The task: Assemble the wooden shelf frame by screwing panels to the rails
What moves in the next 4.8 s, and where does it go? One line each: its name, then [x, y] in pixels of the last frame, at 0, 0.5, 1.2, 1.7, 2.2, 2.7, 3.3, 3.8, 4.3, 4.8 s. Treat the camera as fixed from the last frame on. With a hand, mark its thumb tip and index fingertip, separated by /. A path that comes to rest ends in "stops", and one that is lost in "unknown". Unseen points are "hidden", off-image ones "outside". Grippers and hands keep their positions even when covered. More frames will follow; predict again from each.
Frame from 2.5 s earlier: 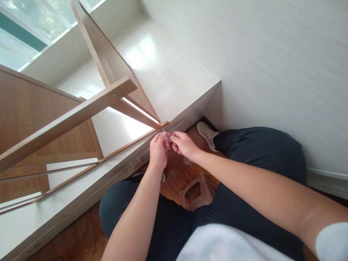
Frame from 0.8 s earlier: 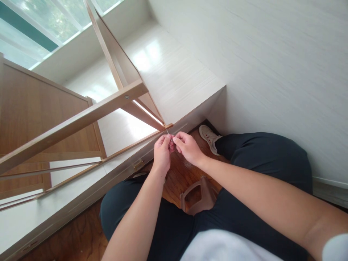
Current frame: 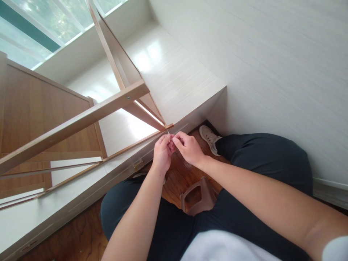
left hand: [173, 135]/[173, 138] [172, 136]/[173, 138] [172, 134]/[174, 140] [170, 149]/[162, 154] [163, 170]/[152, 175] [154, 163]/[155, 172] [133, 186]/[123, 200] [97, 224]/[83, 236] [141, 176]/[141, 182] [166, 134]/[173, 134]
right hand: [173, 139]/[174, 144] [173, 138]/[174, 145] [172, 138]/[173, 147] [174, 138]/[177, 146] [182, 155]/[193, 152] [192, 158]/[201, 156] [201, 153]/[210, 152] [201, 154]/[215, 154] [178, 140]/[186, 144] [170, 140]/[175, 145]

